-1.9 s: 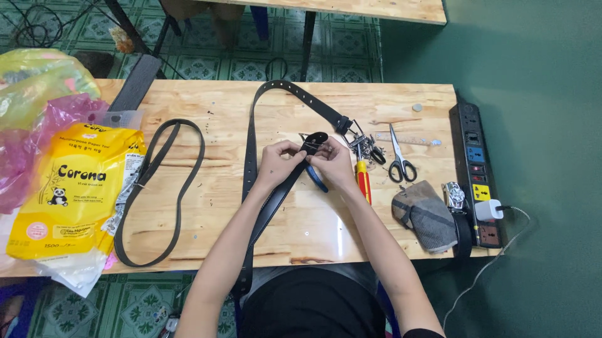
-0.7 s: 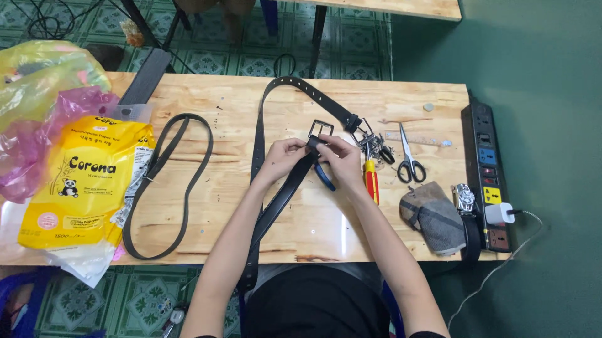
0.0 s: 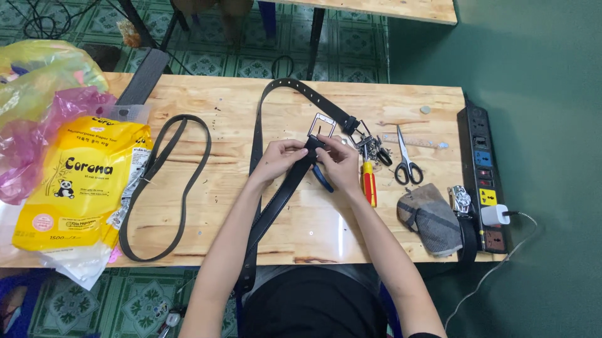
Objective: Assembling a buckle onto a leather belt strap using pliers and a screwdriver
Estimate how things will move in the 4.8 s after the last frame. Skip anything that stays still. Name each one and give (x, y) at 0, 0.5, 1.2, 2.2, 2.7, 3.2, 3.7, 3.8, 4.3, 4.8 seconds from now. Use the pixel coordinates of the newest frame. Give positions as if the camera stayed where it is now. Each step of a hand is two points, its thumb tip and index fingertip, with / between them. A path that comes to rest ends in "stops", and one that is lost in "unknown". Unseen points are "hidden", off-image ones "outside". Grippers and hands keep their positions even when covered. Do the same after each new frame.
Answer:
black leather belt strap: (272, 208) (271, 210) (273, 207) (271, 210) (272, 205) (275, 203) (276, 203) (274, 202) (279, 191) (278, 191)
metal buckle with black leather tab: (322, 129) (321, 130) (323, 130) (316, 135) (366, 146) (435, 239) (449, 202) (441, 170) (405, 145) (362, 132)
small black belt keeper loop: (384, 158) (384, 158) (384, 158) (384, 158) (384, 158) (384, 158) (384, 158) (384, 158) (384, 155) (347, 137)
left hand: (310, 153)/(313, 147) (307, 155)/(310, 148) (315, 161)/(315, 150) (312, 156)/(310, 151) (307, 150)/(307, 148) (308, 148)/(306, 147) (299, 145)/(303, 146) (297, 146)/(301, 143) (298, 140)/(299, 138) (299, 141)/(300, 136)
right hand: (316, 150)/(318, 134) (314, 153)/(318, 137) (318, 147)/(320, 132) (312, 150)/(314, 135) (357, 144)/(353, 136) (383, 242)/(380, 244) (404, 194)/(399, 193) (415, 165)/(408, 164) (383, 156)/(386, 153) (351, 136)/(357, 127)

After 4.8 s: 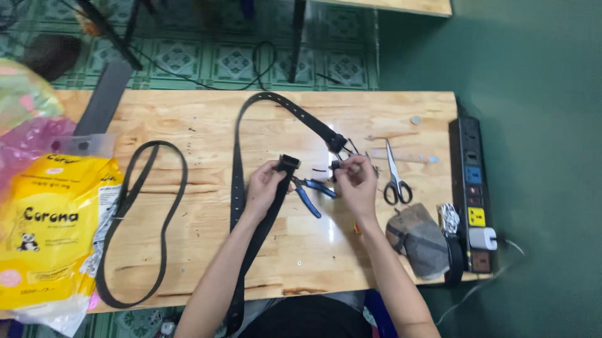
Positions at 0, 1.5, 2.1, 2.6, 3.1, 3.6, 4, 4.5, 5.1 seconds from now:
black leather belt strap: (263, 225) (261, 247) (264, 245) (263, 249) (267, 244) (264, 245) (264, 246) (265, 242) (262, 240)
metal buckle with black leather tab: (352, 169) (318, 176) (323, 181) (324, 178) (324, 185) (327, 189) (329, 185) (324, 183) (314, 179)
left hand: (285, 171)/(287, 166) (300, 193)/(295, 170) (300, 189)/(294, 172) (302, 189)/(300, 189) (294, 180)/(296, 186) (290, 179)/(286, 177) (282, 181)/(294, 173) (304, 187)/(303, 181) (295, 179)/(296, 171)
right hand: (340, 173)/(346, 164) (310, 185)/(315, 185) (303, 187)/(313, 185) (307, 184)/(313, 184) (307, 187)/(315, 193) (312, 188)/(329, 205) (314, 186)/(331, 200) (309, 191)/(321, 197) (328, 181)/(316, 179)

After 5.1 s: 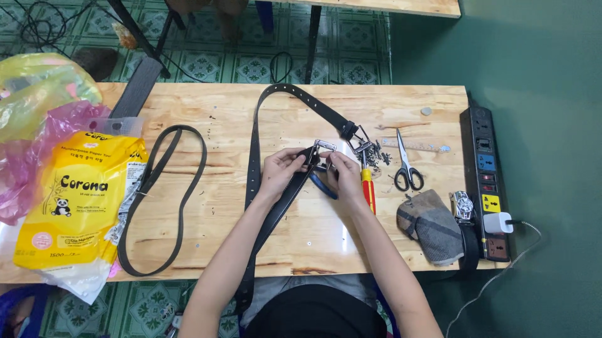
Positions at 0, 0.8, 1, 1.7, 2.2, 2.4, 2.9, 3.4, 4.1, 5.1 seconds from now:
metal buckle with black leather tab: (322, 155) (326, 149) (327, 151) (329, 158) (328, 158) (328, 159) (322, 154) (290, 157) (306, 167) (309, 166)
small black belt keeper loop: hidden hidden hidden hidden hidden hidden hidden (340, 162) (328, 151) (321, 152)
left hand: (304, 156)/(304, 149) (303, 155)/(304, 143) (303, 155)/(304, 145) (303, 155)/(305, 146) (306, 159)/(300, 148) (306, 160)/(299, 146) (298, 151)/(294, 140) (285, 145)/(283, 138) (311, 163)/(307, 150) (312, 165)/(315, 149)
right hand: (336, 155)/(324, 154) (327, 157)/(327, 157) (325, 157)/(330, 158) (315, 161)/(333, 166) (314, 161)/(331, 166) (312, 161)/(324, 164) (310, 165)/(323, 162) (340, 168)/(332, 156) (327, 161)/(329, 144) (325, 159)/(320, 145)

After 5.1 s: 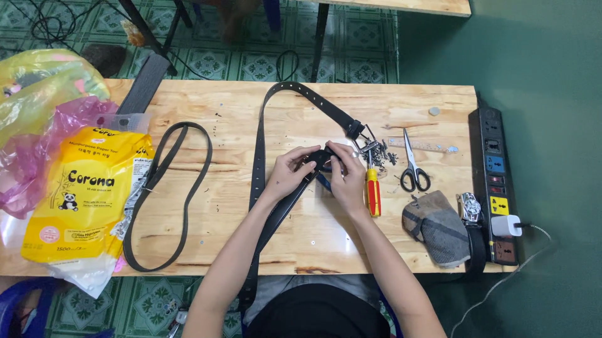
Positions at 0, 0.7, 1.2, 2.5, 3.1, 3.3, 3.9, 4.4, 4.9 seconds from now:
left hand: (318, 163)/(321, 146) (316, 166)/(313, 142) (320, 169)/(320, 148) (319, 164)/(316, 156) (318, 169)/(316, 163) (316, 166)/(314, 160) (314, 159)/(310, 147) (308, 155)/(307, 152) (309, 156)/(309, 162)
right hand: (332, 157)/(327, 142) (328, 162)/(320, 151) (329, 160)/(328, 147) (324, 162)/(329, 149) (321, 164)/(327, 150) (320, 161)/(326, 152) (319, 162)/(321, 158) (311, 169)/(317, 158) (314, 165)/(319, 157)

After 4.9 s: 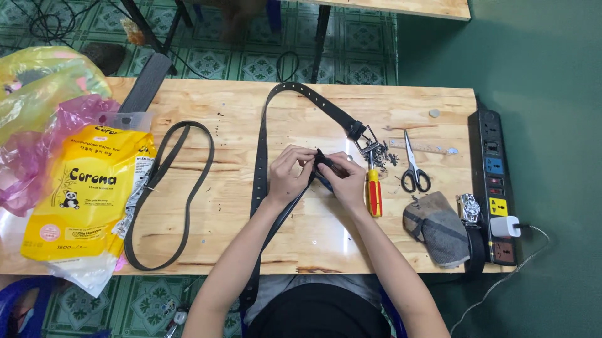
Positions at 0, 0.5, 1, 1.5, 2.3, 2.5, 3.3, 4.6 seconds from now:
black leather belt strap: (282, 216) (282, 218) (281, 217) (283, 218) (283, 219) (281, 216) (279, 217) (269, 219)
metal buckle with black leather tab: (321, 161) (323, 160) (321, 163) (323, 165) (325, 167) (326, 167) (344, 162) (333, 179)
left hand: (313, 155)/(314, 161) (314, 157)/(315, 162) (318, 158)/(316, 151) (318, 160)/(319, 161) (319, 160)/(319, 161) (320, 160)/(321, 158) (316, 172)/(313, 163) (320, 176)/(323, 166)
right hand: (318, 165)/(322, 156) (318, 165)/(322, 154) (318, 171)/(320, 158) (317, 172)/(325, 161) (321, 168)/(322, 163) (322, 167)/(322, 165) (339, 156)/(338, 156) (335, 173)/(330, 168)

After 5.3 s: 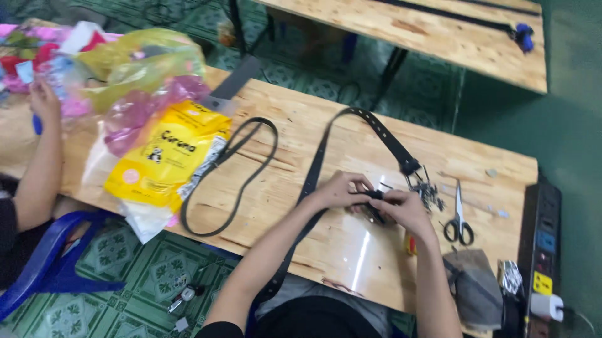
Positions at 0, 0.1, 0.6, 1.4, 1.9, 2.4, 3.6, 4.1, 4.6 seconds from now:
black leather belt strap: (308, 227) (307, 227) (303, 226) (303, 200) stops
metal buckle with black leather tab: (375, 205) (375, 206) (374, 207) (374, 215) (376, 218) (379, 221) (379, 232) (382, 224) (379, 221)
left hand: (369, 200)/(373, 189) (368, 203)/(371, 193) (363, 206)/(365, 202) (366, 218)/(365, 209) (368, 217)/(368, 208) (372, 220)/(370, 211) (376, 223)/(374, 216) (374, 224)/(375, 214) (374, 219)/(373, 206)
right hand: (374, 205)/(378, 203) (371, 205)/(375, 205) (379, 207)/(374, 201) (378, 216)/(369, 213) (380, 216)/(372, 215) (385, 214)/(378, 220) (379, 221)/(376, 221) (382, 223)/(380, 219) (378, 220)/(378, 218)

